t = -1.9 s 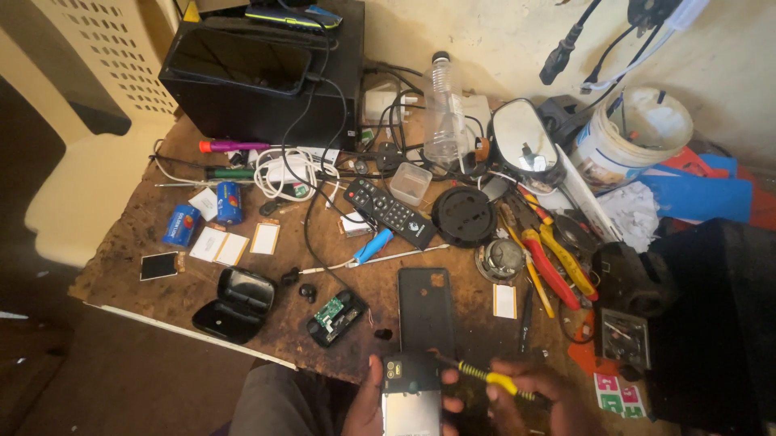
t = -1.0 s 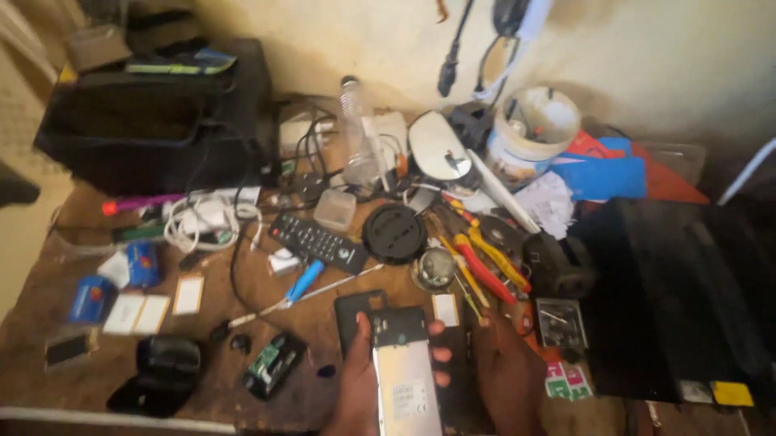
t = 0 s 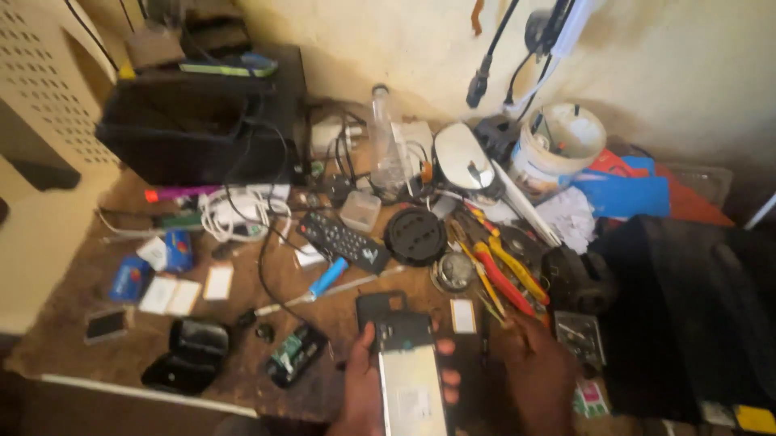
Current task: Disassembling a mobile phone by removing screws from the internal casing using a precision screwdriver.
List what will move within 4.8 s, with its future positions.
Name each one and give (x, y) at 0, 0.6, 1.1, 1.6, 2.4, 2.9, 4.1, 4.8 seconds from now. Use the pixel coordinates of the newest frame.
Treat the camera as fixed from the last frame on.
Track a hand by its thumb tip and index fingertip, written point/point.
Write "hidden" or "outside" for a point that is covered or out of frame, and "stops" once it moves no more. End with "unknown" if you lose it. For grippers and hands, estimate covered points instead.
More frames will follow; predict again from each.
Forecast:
smartphone with back cover removed: (410, 379) (397, 383) (393, 389) (384, 407) (374, 412) (375, 413) (372, 410) (380, 406)
yellow and black precision screwdriver: (493, 311) (495, 306) (494, 299) (441, 393) (445, 375) (446, 376) (415, 356) (433, 358)
left hand: (369, 325)/(436, 327) (357, 329)/(434, 348) (353, 338)/(431, 356) (342, 352)/(424, 368) (330, 368)/(393, 347) (330, 367)/(393, 348) (335, 346)/(398, 364) (338, 349)/(415, 368)
right hand: (512, 330)/(512, 314) (507, 321)/(505, 313) (507, 324)/(498, 322) (440, 395)/(442, 375) (442, 375)/(454, 359) (446, 375)/(452, 362) (428, 377)/(415, 345) (434, 370)/(439, 350)

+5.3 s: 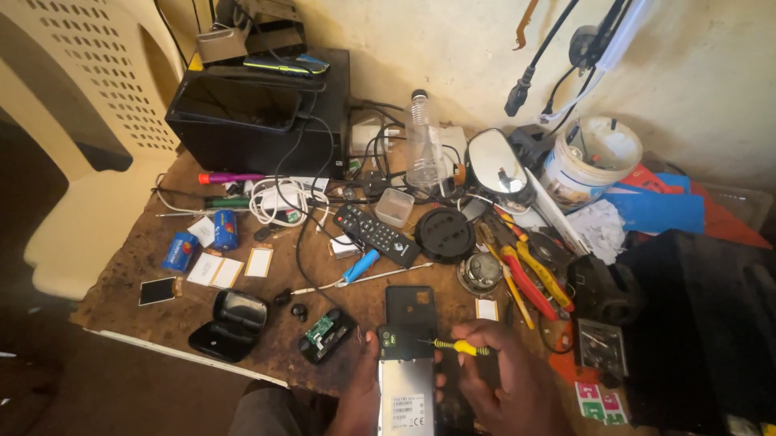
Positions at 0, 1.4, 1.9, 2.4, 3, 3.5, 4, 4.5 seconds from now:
yellow and black precision screwdriver: (463, 348) (464, 356) (456, 369) (469, 359) (469, 359) (461, 364) (461, 364) (464, 372)
left hand: (370, 331)/(434, 349) (368, 335)/(428, 354) (372, 337)/(427, 345) (369, 339)/(433, 344) (370, 341)/(433, 346) (372, 339)/(419, 348) (369, 340)/(439, 366) (367, 343)/(433, 357)
right hand: (466, 359)/(470, 341) (472, 371)/(473, 356) (466, 380)/(461, 367) (474, 367)/(478, 360) (475, 373)/(478, 363) (458, 363)/(444, 363) (480, 380)/(457, 360) (460, 383)/(458, 365)

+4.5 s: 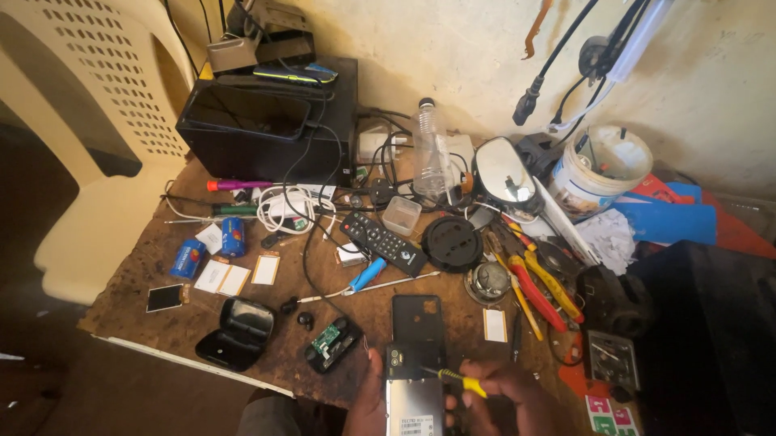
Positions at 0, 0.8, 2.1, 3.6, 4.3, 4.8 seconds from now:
smartphone with back cover removed: (415, 396) (417, 402) (429, 406) (424, 413) (419, 422) (420, 427)
yellow and black precision screwdriver: (472, 385) (458, 398) (457, 392) (443, 389) (444, 369) (403, 357)
left hand: (373, 354)/(440, 370) (368, 352)/(432, 341) (396, 358)/(431, 343) (400, 358)/(418, 348) (396, 360)/(434, 351) (398, 359)/(416, 352)
right hand: (468, 397)/(466, 379) (452, 397)/(449, 386) (454, 394)/(449, 385) (452, 408)/(452, 402) (428, 387)/(437, 363) (413, 366)/(401, 348)

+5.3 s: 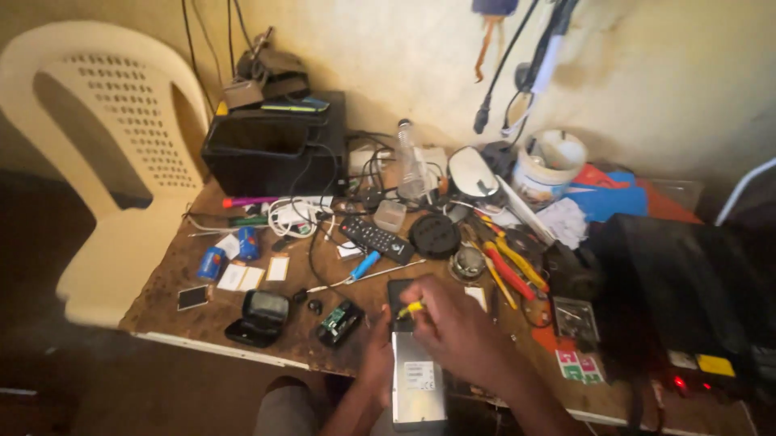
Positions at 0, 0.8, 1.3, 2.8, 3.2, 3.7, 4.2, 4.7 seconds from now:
smartphone with back cover removed: (417, 373) (414, 371) (411, 354) (405, 369) (406, 369) (403, 369) (402, 352) (412, 351)
yellow and black precision screwdriver: (412, 308) (413, 292) (414, 283) (444, 318) (461, 320) (480, 338) (481, 358) (452, 390)
left hand: (388, 305)/(415, 326) (385, 309)/(404, 319) (383, 297)/(414, 304) (370, 318)/(419, 314) (372, 317)/(420, 313) (367, 319)/(429, 333) (368, 315)/(433, 324) (374, 317)/(448, 333)
right hand: (416, 308)/(416, 299) (404, 296)/(406, 291) (404, 294)/(413, 283) (444, 327)/(447, 321) (465, 329)/(472, 318) (479, 337)/(491, 329) (476, 357)/(493, 347) (450, 392)/(462, 377)

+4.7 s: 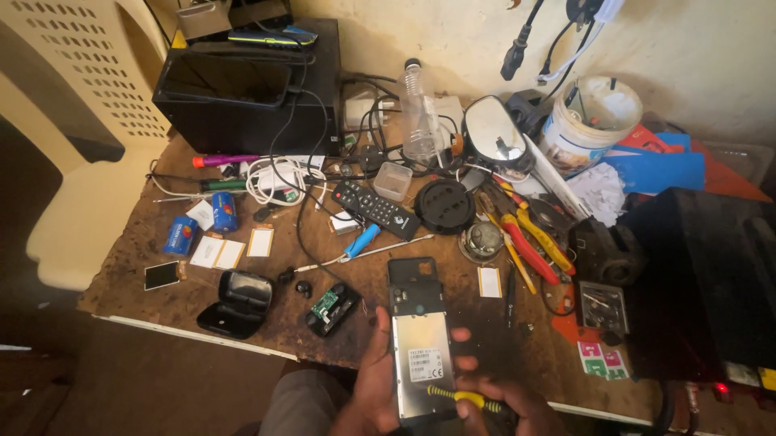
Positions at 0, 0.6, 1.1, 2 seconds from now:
yellow and black precision screwdriver: (467, 398) (500, 405) (463, 416) (452, 415)
left hand: (379, 312)/(465, 334) (383, 315)/(461, 322) (386, 312)/(461, 320) (392, 311)/(455, 317)
right hand: (465, 401)/(479, 383) (495, 402)/(513, 383) (458, 423)/(469, 398) (443, 418)/(440, 403)

